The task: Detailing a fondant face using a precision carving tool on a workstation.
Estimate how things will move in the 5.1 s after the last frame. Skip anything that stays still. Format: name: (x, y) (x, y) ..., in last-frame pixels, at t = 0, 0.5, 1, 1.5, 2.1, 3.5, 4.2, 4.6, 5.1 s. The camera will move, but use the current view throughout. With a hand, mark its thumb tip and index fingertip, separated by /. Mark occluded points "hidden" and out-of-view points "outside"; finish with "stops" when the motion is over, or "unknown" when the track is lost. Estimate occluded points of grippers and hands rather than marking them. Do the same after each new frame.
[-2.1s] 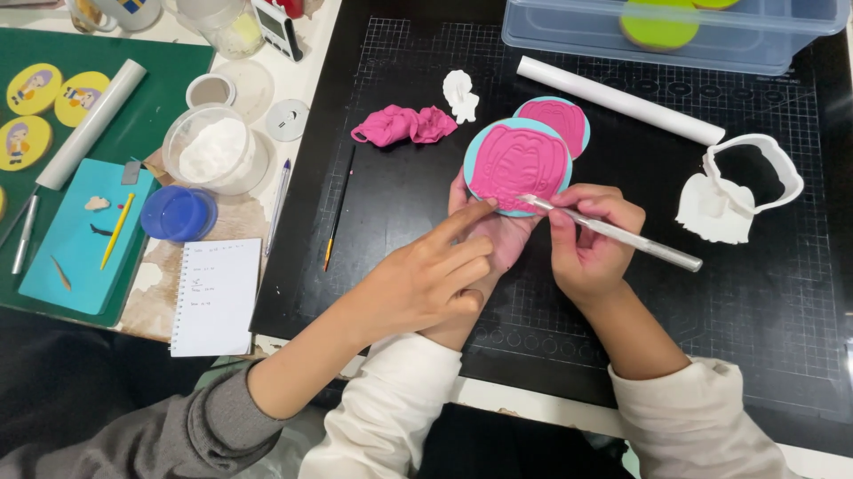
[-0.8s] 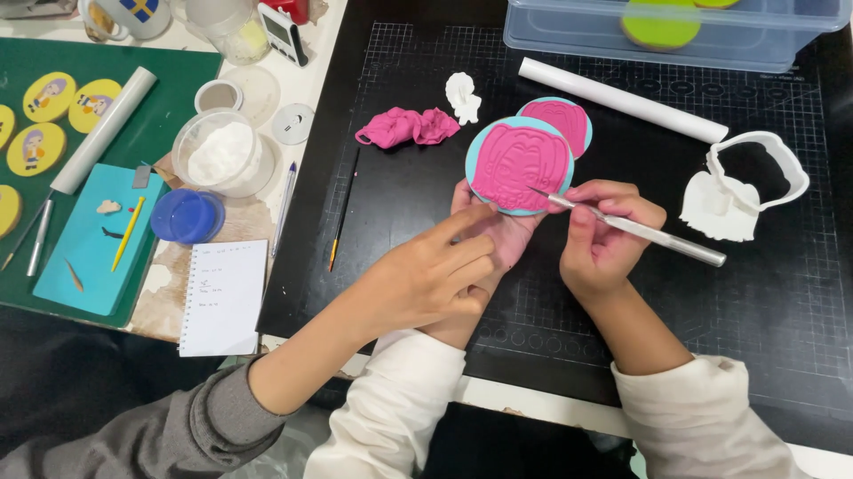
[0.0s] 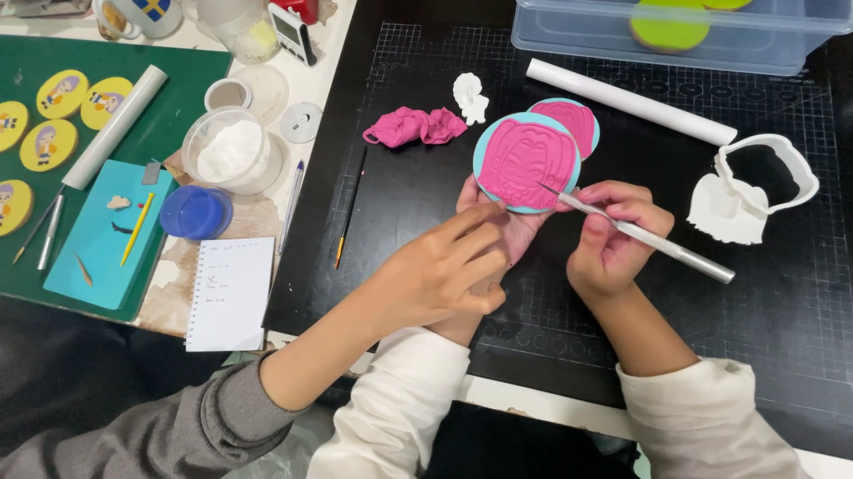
silver craft knife: (638, 233) (635, 236) (618, 238) (611, 241) (598, 234) (649, 276) (644, 276) stops
left hand: (499, 253)/(512, 286) (493, 248)/(498, 264) (492, 252)/(488, 270) (496, 258)/(483, 277) (499, 263)/(476, 281) (488, 266)/(460, 278) (493, 263)/(455, 275) (486, 251)/(453, 275) (476, 252)/(484, 245)
right hand: (601, 215)/(609, 212) (611, 230)/(607, 211) (585, 226)/(599, 217) (571, 227)/(595, 224) (572, 232)/(577, 214) (628, 272)/(627, 257) (622, 271)/(616, 255) stops

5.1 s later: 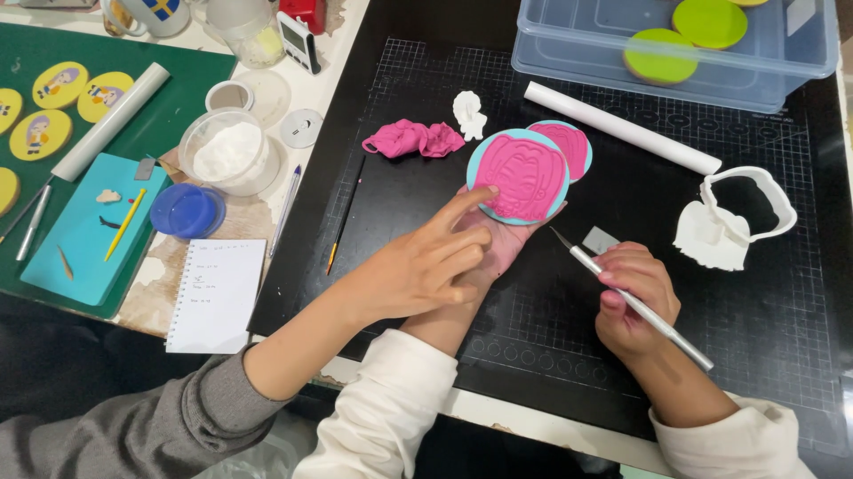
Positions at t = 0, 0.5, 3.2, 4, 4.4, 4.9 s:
blue cookie with pink fondant face: (517, 177) (520, 176) (512, 168) (509, 169) (470, 161) (470, 182)
silver craft knife: (630, 298) (630, 298) hidden hidden hidden outside
left hand: (470, 265)/(478, 258) (494, 249)/(527, 212) (468, 169)/(502, 150) (465, 169)/(497, 153) (431, 166)/(459, 144) (423, 183)/(457, 161)
right hand: (610, 295)/(603, 277) (611, 294)/(605, 276) outside (747, 383)/(727, 385) outside outside

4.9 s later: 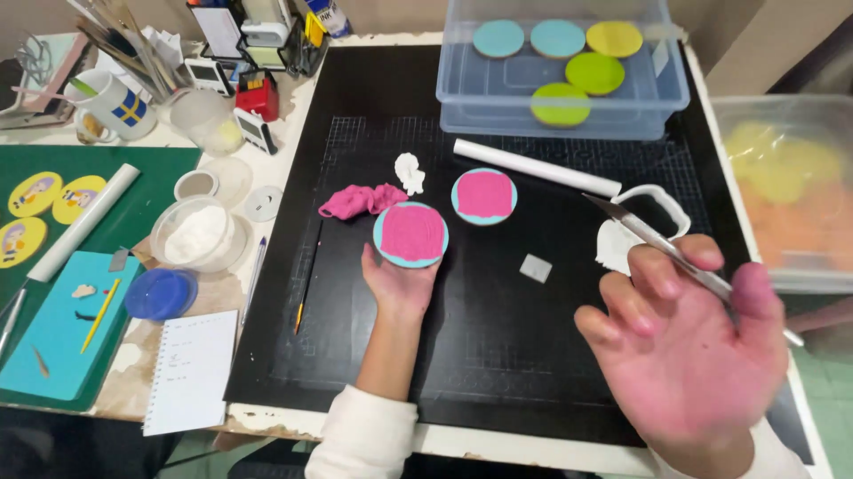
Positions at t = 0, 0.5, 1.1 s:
blue cookie with pink fondant face: (411, 234) (423, 221) (459, 201)
silver craft knife: (693, 269) (688, 254) (585, 276)
left hand: (370, 241)/(398, 217) (388, 220)/(407, 204) (439, 172)/(430, 182)
right hand: (748, 272)/(709, 272) (701, 246)/(677, 245) (572, 272)/(562, 265)

